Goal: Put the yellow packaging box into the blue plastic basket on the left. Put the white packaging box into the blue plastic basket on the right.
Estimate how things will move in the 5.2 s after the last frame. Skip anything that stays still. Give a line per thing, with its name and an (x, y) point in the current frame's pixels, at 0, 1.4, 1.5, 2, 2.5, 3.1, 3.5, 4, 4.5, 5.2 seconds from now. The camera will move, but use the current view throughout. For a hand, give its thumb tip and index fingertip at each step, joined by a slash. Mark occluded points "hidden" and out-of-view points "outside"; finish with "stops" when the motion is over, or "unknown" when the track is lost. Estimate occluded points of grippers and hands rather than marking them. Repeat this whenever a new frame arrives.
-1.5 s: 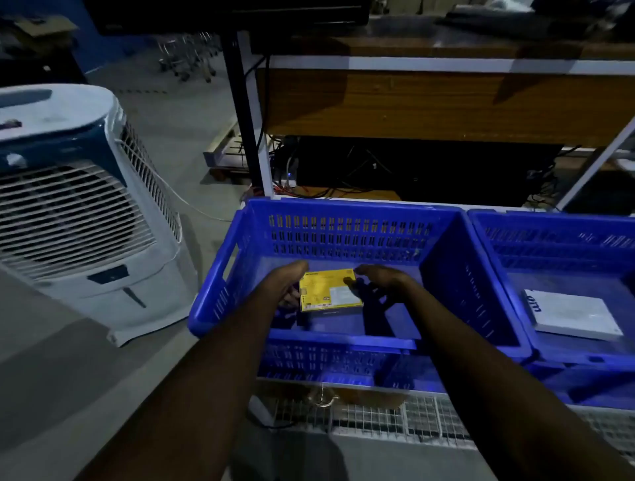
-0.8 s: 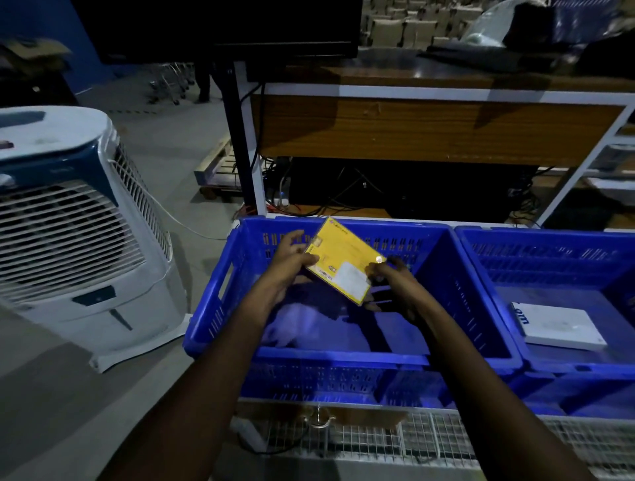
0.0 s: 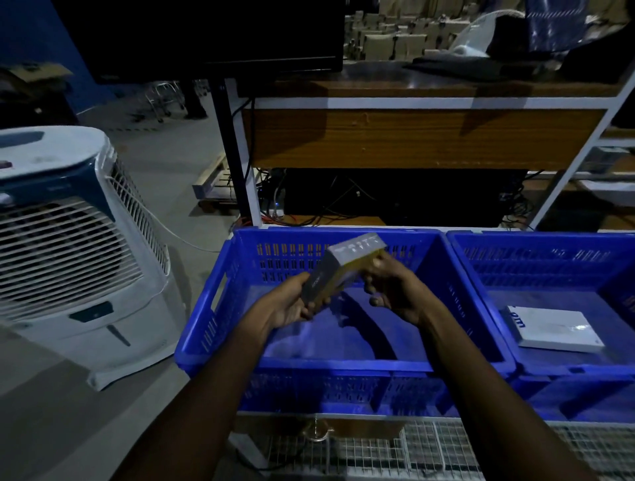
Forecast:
yellow packaging box: (342, 268) (344, 301) (343, 300) (320, 286) (321, 280) (272, 276) stops
left hand: (317, 277)/(329, 289) (324, 279)/(325, 282) (323, 278)/(319, 275) (301, 270)/(303, 264) (306, 306)/(309, 287) (286, 294)/(281, 290) (310, 283)/(306, 278) (413, 285)/(409, 242) (572, 285)/(553, 258) (512, 319)/(515, 327)
right hand: (369, 262)/(359, 261) (358, 283)/(360, 278) (355, 283)/(358, 288) (336, 285)/(341, 270) (347, 287)/(345, 291) (297, 284)/(291, 278) (321, 278)/(326, 254) (419, 281)/(424, 250) (584, 282)/(576, 260) (586, 308)/(587, 318)

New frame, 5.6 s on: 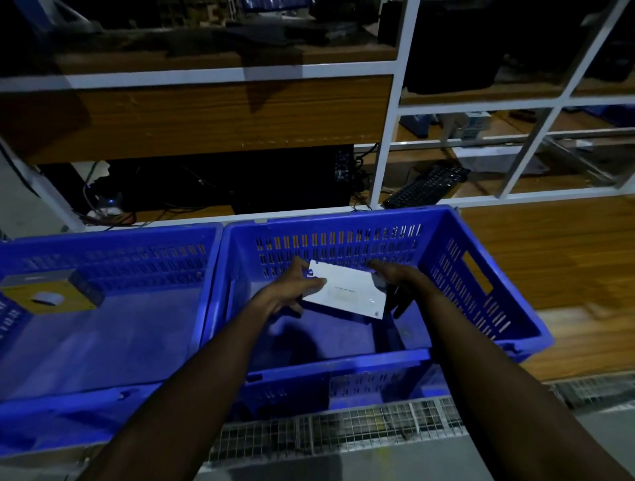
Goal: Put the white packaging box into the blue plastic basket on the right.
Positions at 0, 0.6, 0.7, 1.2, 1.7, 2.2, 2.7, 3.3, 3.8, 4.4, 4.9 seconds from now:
white packaging box: (344, 290) (347, 260) (347, 260) (346, 286) (338, 272) (328, 282) (326, 273) (314, 270) (278, 273) (277, 280) (277, 280)
left hand: (324, 282)/(311, 272) (322, 254)/(314, 230) (324, 255)/(320, 231) (323, 254)/(324, 254) (310, 268)/(306, 245) (296, 292)/(301, 275) (298, 288)/(300, 268) (308, 301)/(309, 279) (304, 294)/(303, 278) (372, 293)/(375, 255) outside/(496, 442)
right hand: (365, 261)/(378, 282) (365, 237)/(348, 270) (364, 238)/(346, 265) (360, 312)/(346, 278) (357, 278)/(367, 268) (356, 277)/(365, 274) (368, 269)/(365, 267) (355, 272)/(352, 276) (323, 289)/(321, 267) (371, 304)/(385, 259) outside

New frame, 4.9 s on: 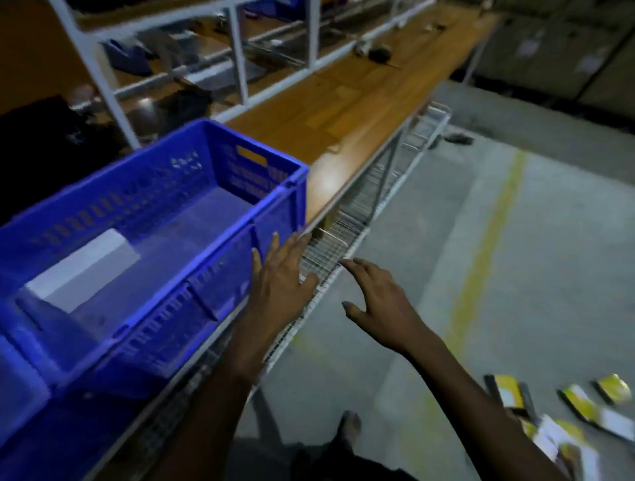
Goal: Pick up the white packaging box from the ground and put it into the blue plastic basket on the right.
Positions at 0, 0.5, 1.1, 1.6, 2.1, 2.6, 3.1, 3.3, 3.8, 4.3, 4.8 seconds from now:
white packaging box: hidden (479, 449) (479, 449) (479, 449) (479, 449) (479, 449) (486, 444) (502, 445) (491, 441) (517, 434) (610, 400)
white packaging box: (549, 437) (549, 437) (549, 437) (549, 437) (549, 437) (549, 437) (551, 437) (558, 443) (550, 442) (560, 443) outside
left hand: (312, 272)/(304, 231) (531, 379)/(540, 328) outside outside (597, 415)/(574, 380) (512, 443)/(486, 415) (493, 447)/(474, 421) (508, 448)/(484, 424) (508, 457)/(484, 425) (535, 439)/(507, 422) (626, 401)/(612, 395)
right hand: (343, 300)/(343, 257) (537, 409)/(557, 358) outside outside (615, 446)/(623, 441) (540, 441)/(558, 445) (533, 441)/(556, 443) (544, 447)/(565, 451) (536, 451)/(558, 447) (558, 448)/(561, 448) outside/(634, 408)

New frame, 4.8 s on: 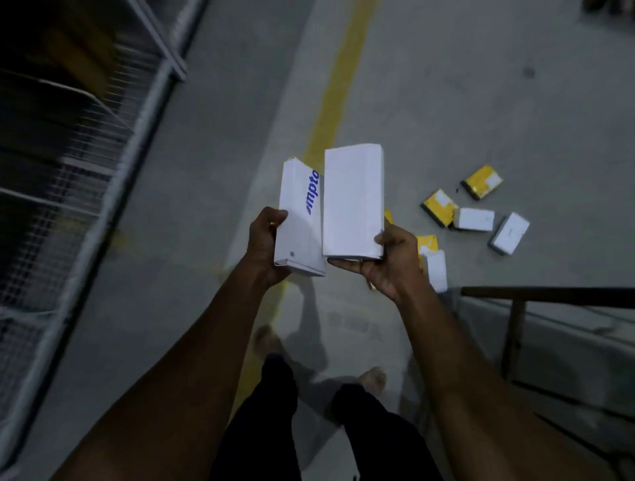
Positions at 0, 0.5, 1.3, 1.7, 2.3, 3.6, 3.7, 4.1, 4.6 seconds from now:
white packaging box: (300, 217) outside hidden hidden hidden hidden hidden hidden hidden
white packaging box: (353, 202) (10, 144) hidden hidden hidden hidden hidden hidden hidden
left hand: (295, 215)/(312, 208) outside unknown
right hand: (371, 245)/(353, 216) outside/(48, 149) unknown

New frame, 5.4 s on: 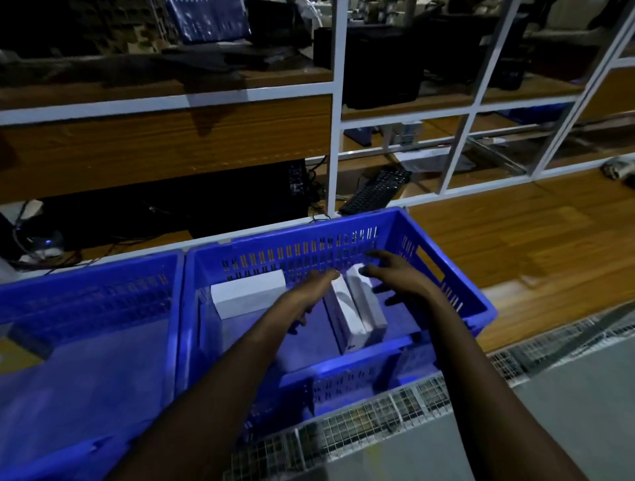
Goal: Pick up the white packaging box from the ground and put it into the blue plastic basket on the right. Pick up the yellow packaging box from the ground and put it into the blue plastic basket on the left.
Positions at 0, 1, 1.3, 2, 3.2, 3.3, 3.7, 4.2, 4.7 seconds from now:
left hand: (343, 269)/(327, 281) outside/(579, 411) outside unknown
right hand: (360, 268)/(367, 253) outside outside unknown

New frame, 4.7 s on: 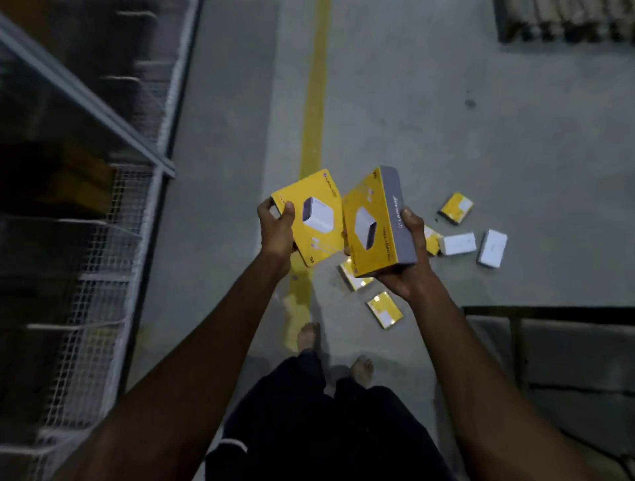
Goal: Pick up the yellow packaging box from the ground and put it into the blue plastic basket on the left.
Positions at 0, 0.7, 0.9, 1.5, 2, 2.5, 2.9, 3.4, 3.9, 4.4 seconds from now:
yellow packaging box: (312, 217) (17, 287) outside outside hidden hidden outside outside hidden hidden
yellow packaging box: (378, 222) (61, 217) outside outside outside outside outside outside hidden hidden
left hand: (291, 202)/(280, 202) outside/(6, 286) outside unknown
right hand: (394, 212)/(362, 209) outside outside unknown

